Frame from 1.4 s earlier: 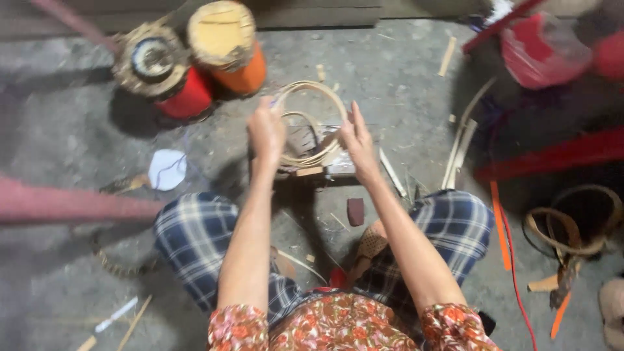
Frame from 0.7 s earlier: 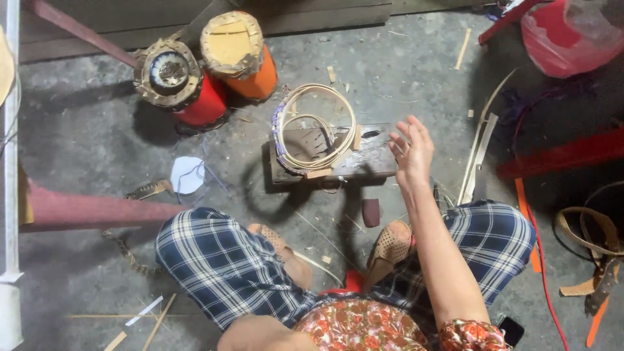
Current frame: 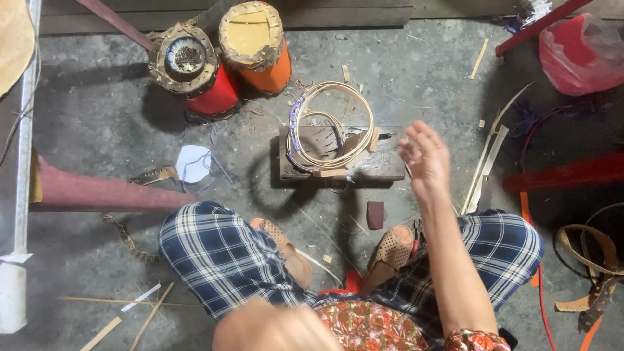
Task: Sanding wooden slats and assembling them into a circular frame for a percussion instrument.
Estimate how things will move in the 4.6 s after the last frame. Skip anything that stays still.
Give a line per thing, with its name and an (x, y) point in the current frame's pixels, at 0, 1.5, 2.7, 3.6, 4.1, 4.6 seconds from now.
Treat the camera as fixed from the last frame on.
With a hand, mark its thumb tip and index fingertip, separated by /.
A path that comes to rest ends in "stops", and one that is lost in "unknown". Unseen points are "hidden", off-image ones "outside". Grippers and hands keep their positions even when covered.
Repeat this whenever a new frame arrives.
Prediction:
circular frame of bamboo hoops and wooden slats: (331, 129) (331, 129) (329, 138) (336, 153) stops
left hand: outside (335, 152)/(329, 124) (300, 125)/(292, 115) (201, 149)/(193, 139) unknown
right hand: (415, 132)/(418, 122) (547, 201)/(540, 191) (351, 108)/(349, 110) (504, 184)/(504, 180) (501, 144)/(502, 144) (477, 219)/(472, 214)

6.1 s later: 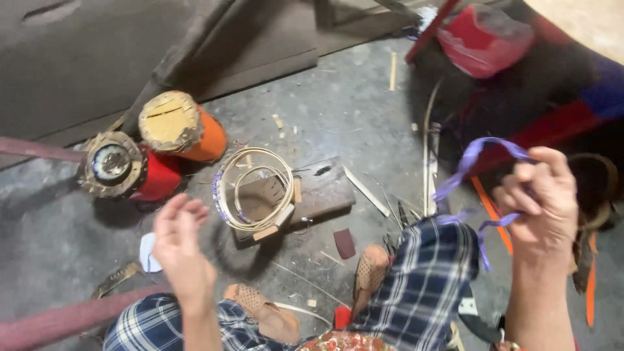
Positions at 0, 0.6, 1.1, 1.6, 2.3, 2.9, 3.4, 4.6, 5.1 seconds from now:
purple plastic string: (487, 148) (377, 252) (415, 243) (274, 304) (236, 327) (279, 326) (275, 325) (340, 334) (439, 152)
thin purple plastic strand: hidden hidden hidden hidden hidden hidden hidden (42, 346) outside
left hand: (191, 214)/(186, 196) (269, 281)/(280, 285) (236, 349)/outside (268, 325)/(279, 279) (308, 330)/(298, 321) (302, 328)/(301, 316) (293, 326)/(297, 311) outside outside
right hand: (541, 169)/(546, 154) (487, 197)/(484, 184) (459, 243)/(460, 221) (361, 315)/(348, 304) (333, 317)/(321, 295) (318, 314)/(320, 304) (317, 311)/(319, 299) (431, 212)/(429, 211) (474, 177)/(473, 179)

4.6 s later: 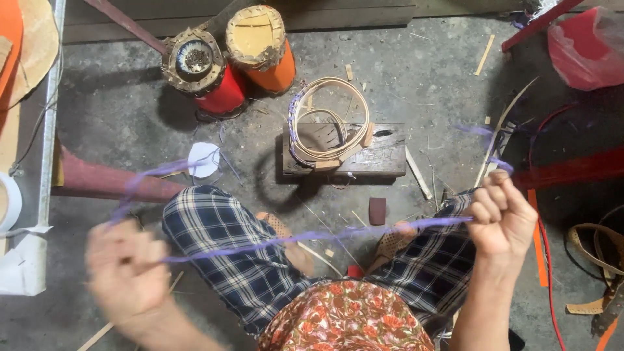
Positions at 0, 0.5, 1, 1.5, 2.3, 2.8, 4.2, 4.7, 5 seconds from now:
circular frame of bamboo hoops and wooden slats: (330, 122) (330, 122) (330, 122) (330, 122) (333, 127) (350, 135) (363, 131) stops
purple plastic string: (419, 224) (538, 117) (457, 169) (396, 176) (393, 132) (397, 92) (445, 64) (376, 132) (374, 137)
thin purple plastic strand: (141, 180) (157, 269) hidden hidden hidden hidden hidden hidden hidden
left hand: (118, 244)/(116, 236) (136, 263)/(134, 261) (176, 244)/(172, 250) (258, 121)/(253, 117) (346, 175)/(347, 166) (389, 170)/(382, 160) (352, 175)/(349, 157) (329, 162)/(337, 143) (337, 161)/(337, 149)
right hand: (504, 178)/(503, 176) (560, 157)/(559, 157) (480, 161)/(490, 151) (392, 160)/(398, 152) (357, 135)/(381, 121) (371, 118)/(376, 92) (428, 90)/(429, 70) (356, 176)/(356, 152) (355, 172)/(355, 161)

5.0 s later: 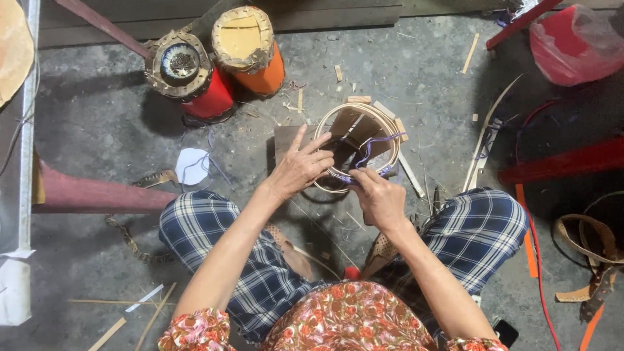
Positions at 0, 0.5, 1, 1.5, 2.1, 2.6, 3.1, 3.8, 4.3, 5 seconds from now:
circular frame of bamboo hoops and wooden slats: (358, 142) (359, 142) (360, 143) (363, 139) (365, 140) (365, 138) (368, 134) (370, 141) stops
purple plastic string: (369, 148) (374, 144) (380, 141) (365, 218) (361, 149) (357, 157) (366, 197) (360, 219) (364, 211) (375, 227)
left hand: (331, 173)/(331, 160) (342, 171)/(330, 169) (344, 173)/(333, 173) (350, 173)/(340, 173) (353, 177)/(347, 171) (353, 177)/(349, 172) (338, 169)/(337, 156) (354, 212)/(353, 197) (370, 224)/(367, 217) (373, 221)/(369, 213)
right hand: (350, 184)/(350, 173) (361, 180)/(359, 176) (370, 184)/(365, 171) (386, 202)/(388, 196) (352, 185)/(357, 179) (354, 193)/(352, 185) (368, 218)/(364, 213) (370, 231)/(361, 228) (370, 212)/(368, 216) (383, 207)/(375, 209)

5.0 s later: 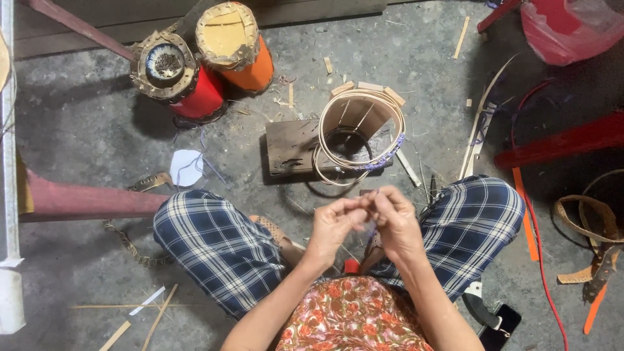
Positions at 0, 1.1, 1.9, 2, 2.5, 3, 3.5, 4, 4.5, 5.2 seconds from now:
purple plastic string: (371, 214) (373, 161) (362, 171) (362, 171) (354, 163) (359, 166) (356, 167) (358, 176) (358, 184) (374, 178)
left hand: (368, 208)/(364, 202) (347, 172)/(346, 161) (348, 170)/(348, 164) (347, 169)/(349, 163) (344, 168)/(345, 164) (339, 165)/(337, 162) (350, 172)/(355, 150) (349, 168)/(350, 157) (346, 169)/(344, 163) (342, 166)/(344, 164)
right hand: (377, 194)/(370, 197) (365, 161)/(364, 167) (359, 164)/(356, 164) (361, 163)/(357, 162) (358, 163)/(355, 158) (357, 172)/(354, 161) (357, 168)/(355, 161) (359, 162)/(359, 159) (356, 162)/(356, 159) (356, 155)/(357, 154)

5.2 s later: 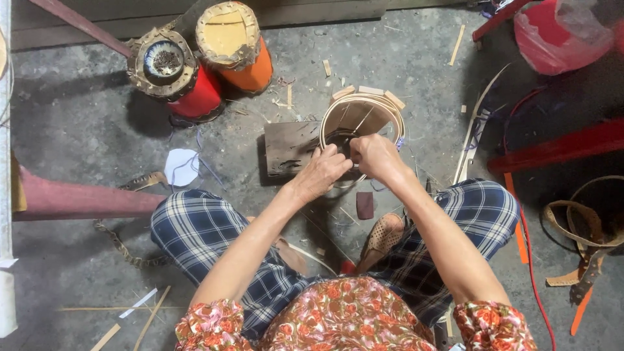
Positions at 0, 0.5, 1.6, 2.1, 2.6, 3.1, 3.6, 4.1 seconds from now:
purple plastic string: (374, 183) (378, 183) (367, 178) (366, 170) (360, 159) (367, 166) (369, 117) (364, 118)
left hand: (343, 171)/(345, 169) (345, 171)/(356, 168) (353, 171)/(350, 168) (351, 172)/(349, 171) (347, 171)/(351, 165) (350, 172)/(357, 166) stops
right hand: (356, 160)/(358, 159) (358, 164)/(353, 161) (350, 194)/(346, 207) (355, 187)/(355, 204) (365, 144)/(371, 151) (366, 150)/(366, 153) (439, 75)/(443, 47) (352, 173)/(364, 147)

